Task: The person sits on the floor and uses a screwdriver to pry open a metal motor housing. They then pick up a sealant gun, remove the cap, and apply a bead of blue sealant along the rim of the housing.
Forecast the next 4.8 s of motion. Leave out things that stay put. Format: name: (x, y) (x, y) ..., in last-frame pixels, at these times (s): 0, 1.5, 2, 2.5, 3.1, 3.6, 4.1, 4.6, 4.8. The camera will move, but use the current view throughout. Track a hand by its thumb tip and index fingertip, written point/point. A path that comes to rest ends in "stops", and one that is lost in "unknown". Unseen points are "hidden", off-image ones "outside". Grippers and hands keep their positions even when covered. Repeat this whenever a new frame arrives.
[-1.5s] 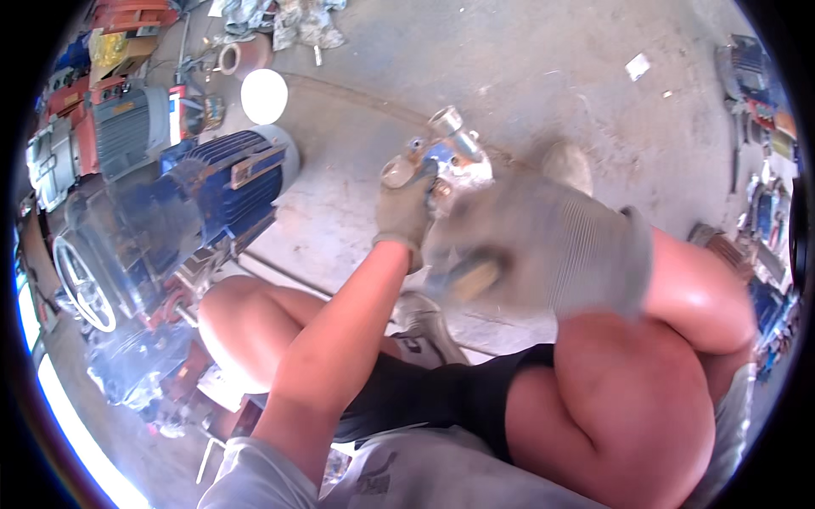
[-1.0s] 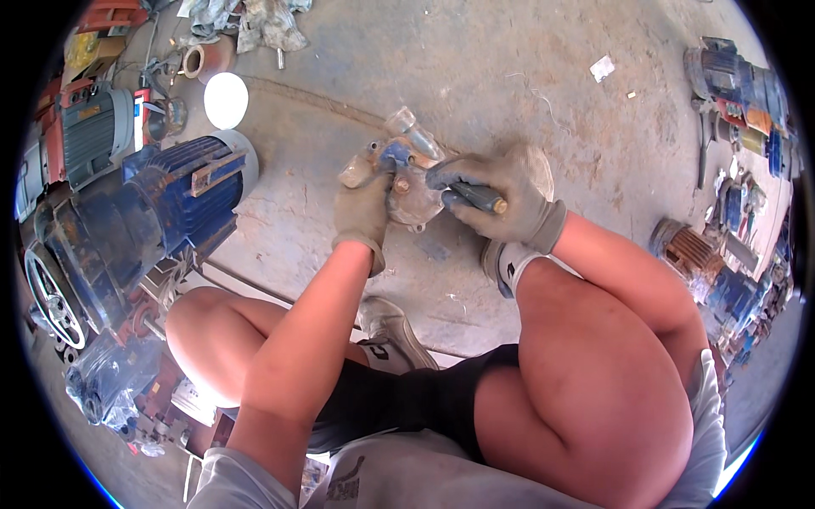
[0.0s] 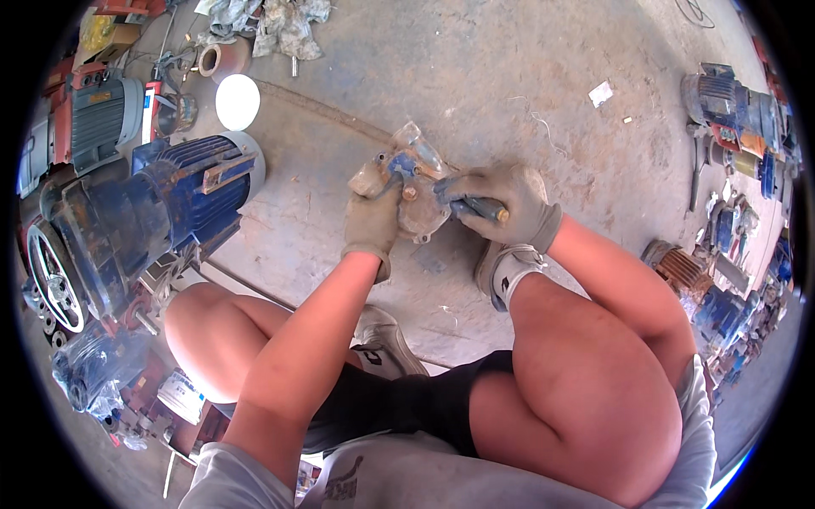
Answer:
black and yellow screwdriver: (471, 204) (410, 145) (435, 163) (462, 183) (447, 146) (458, 151) (446, 186) (429, 184) (459, 141)
right hand: (466, 220)/(449, 197) (412, 159)/(410, 158) (466, 231)/(441, 219) (451, 197)/(434, 179) (432, 158)/(424, 151) (458, 137)/(447, 140) (435, 183)/(426, 169) (423, 180)/(416, 170) (443, 140)/(432, 139)

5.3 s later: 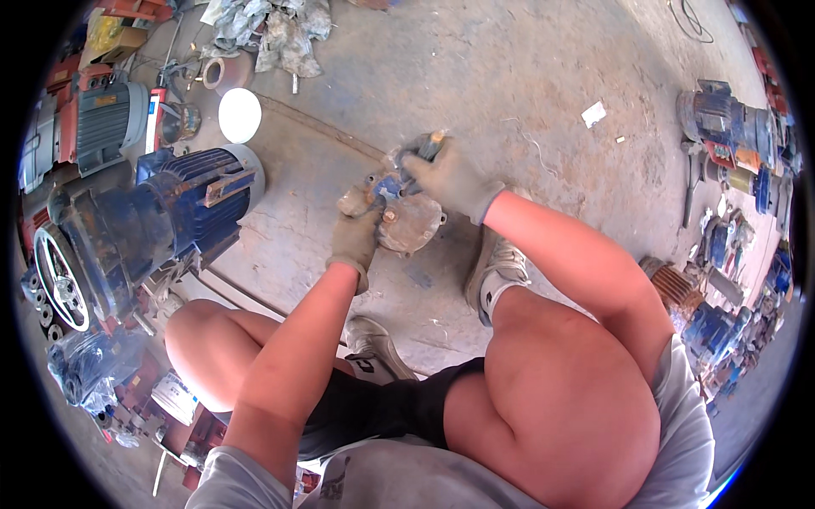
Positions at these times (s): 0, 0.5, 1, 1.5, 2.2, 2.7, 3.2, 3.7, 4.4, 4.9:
metal pump housing cover: (401, 210) (401, 206) (404, 206) (405, 207) (410, 203) (414, 195) (414, 194) (416, 196) (364, 73) (448, 88)
black and yellow screwdriver: (424, 155) (420, 139) (431, 146) (442, 165) (441, 158) (438, 194) (430, 200) (459, 163) (573, 164) (600, 180)
left hand: (380, 199)/(372, 195) (380, 199)/(373, 192) (387, 201)/(375, 191) (391, 198)/(375, 189) (398, 202)/(379, 190) (418, 200)/(388, 189) (418, 203)/(389, 190) (407, 203)/(385, 190) (381, 117)/(338, 101) (423, 110)/(420, 71)
right hand: (403, 161)/(402, 163) (407, 141)/(405, 149) (412, 149)/(411, 154) (417, 174)/(413, 168) (431, 172)/(433, 159) (437, 197)/(434, 178) (440, 199)/(438, 176) (454, 176)/(462, 159) (549, 153)/(542, 154) (579, 161)/(564, 155)

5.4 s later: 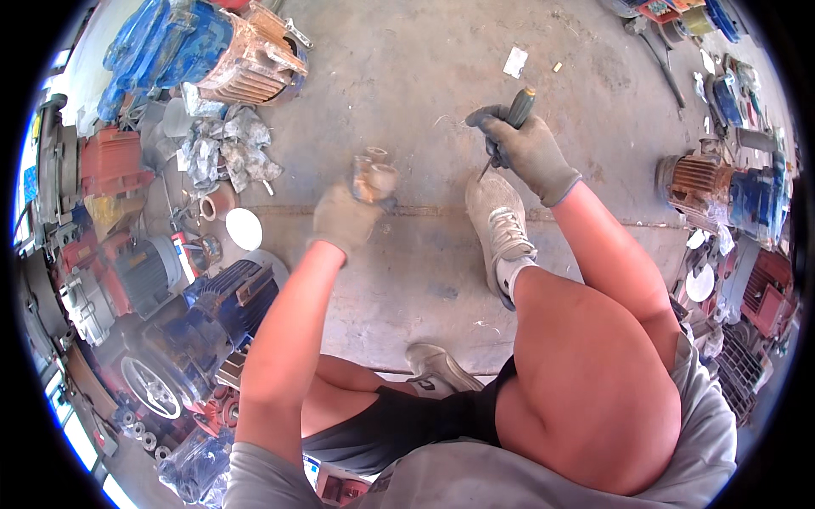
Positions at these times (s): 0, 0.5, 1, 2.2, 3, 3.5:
metal pump housing cover: (373, 176) (325, 340) (343, 378) (378, 154) (393, 159) (395, 175)
black and yellow screwdriver: (511, 123) (357, 216) (296, 275) (482, 127) (527, 126) (527, 126)
left hand: (386, 212)/(357, 194) (273, 368)/(310, 297) (314, 363)/(364, 311) (404, 196)/(407, 178) (385, 182)/(388, 206) (381, 186)/(380, 202)
right hand: (487, 124)/(474, 126) (352, 216)/(335, 224) (343, 244)/(325, 248) (479, 123)/(483, 102) (494, 130)/(494, 110) (431, 157)/(440, 149)

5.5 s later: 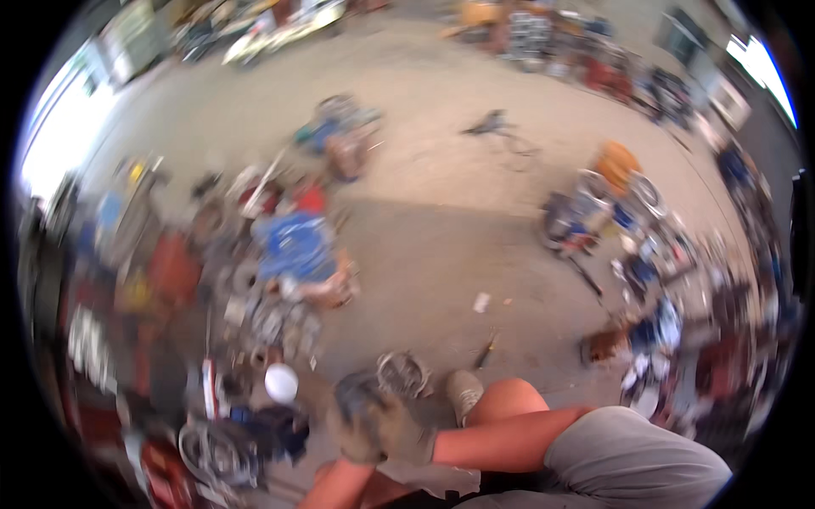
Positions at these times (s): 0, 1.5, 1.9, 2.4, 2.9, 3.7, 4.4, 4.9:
red sealant gun with blue nozzle: (210, 387) (210, 387) (210, 387) (210, 387) (210, 387) (210, 361) (183, 353) (444, 470)
left hand: (363, 402)/(367, 379) outside outside outside (223, 406)/(205, 401) (208, 384)/(208, 386) (177, 387)/(176, 387) (353, 482)/(353, 443)
right hand: (365, 423)/(359, 406) (458, 190)/(463, 199) (535, 318)/(551, 314) (631, 389)/(635, 384) outside outside (574, 491)/(574, 494) (566, 321)/(478, 395)

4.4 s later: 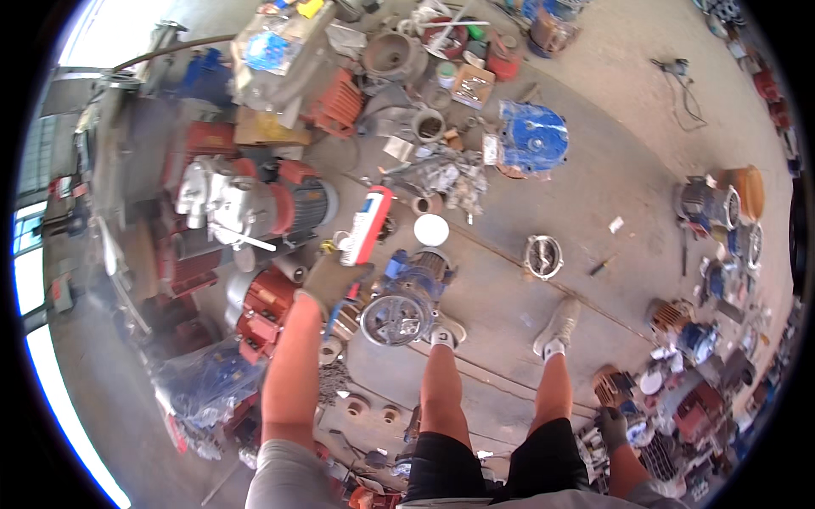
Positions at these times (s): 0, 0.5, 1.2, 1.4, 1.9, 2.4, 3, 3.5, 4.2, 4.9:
red sealant gun with blue nozzle: (365, 227) (610, 385) (572, 284) (562, 280) (584, 293) (594, 302) (597, 314) (600, 301) (594, 291) (583, 290)
left hand: (367, 272)/(353, 263) (560, 382)/(576, 360) (590, 299)/(586, 281) (584, 286)/(582, 268) (596, 308)/(590, 291) (605, 319)/(600, 298) (595, 338)/(599, 325) (606, 324)/(605, 303) (602, 305)/(598, 288) (595, 306)/(591, 285)
right hand: (604, 409)/(601, 411) (688, 328)/(636, 344) (585, 335)/(586, 304) (578, 316)/(578, 289) (631, 291)/(631, 270) (646, 289)/(642, 282) (660, 296)/(651, 290) (667, 283)/(659, 277) (690, 261)/(686, 253) (662, 245)/(672, 246)

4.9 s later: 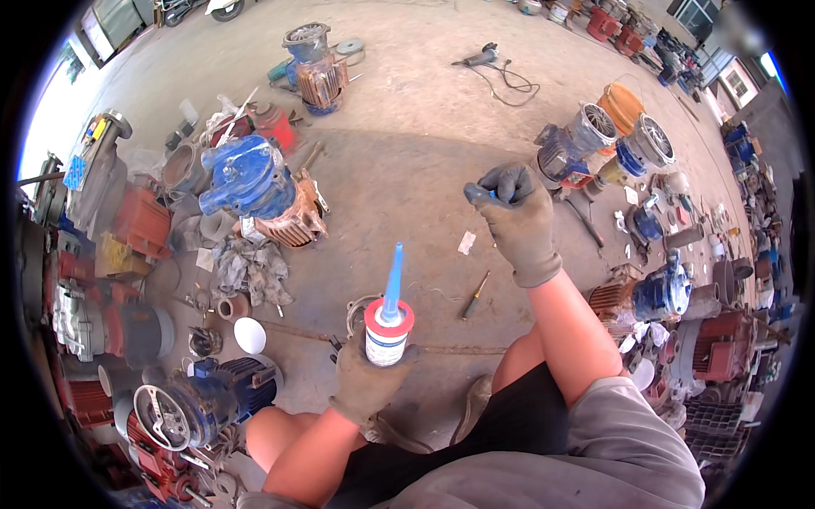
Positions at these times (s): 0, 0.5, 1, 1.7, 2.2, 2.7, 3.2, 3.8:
red sealant gun with blue nozzle: (387, 335) (379, 332) (383, 330) (406, 344) (266, 348) (281, 363) (285, 315) (411, 180)
left hand: (416, 349)/(396, 322) (410, 347)/(394, 324) (413, 346)/(395, 323) (427, 361)/(411, 329) (260, 341)/(261, 311) (196, 340)/(228, 327) (196, 254)/(248, 247) (416, 323)/(408, 310)
right hand: (470, 196)/(491, 187) (471, 213)/(484, 203) (452, 213)/(472, 219) (459, 220)/(444, 245) (440, 266)/(431, 223) (404, 378)/(357, 354) (455, 346)/(396, 288) (519, 233)/(485, 190)

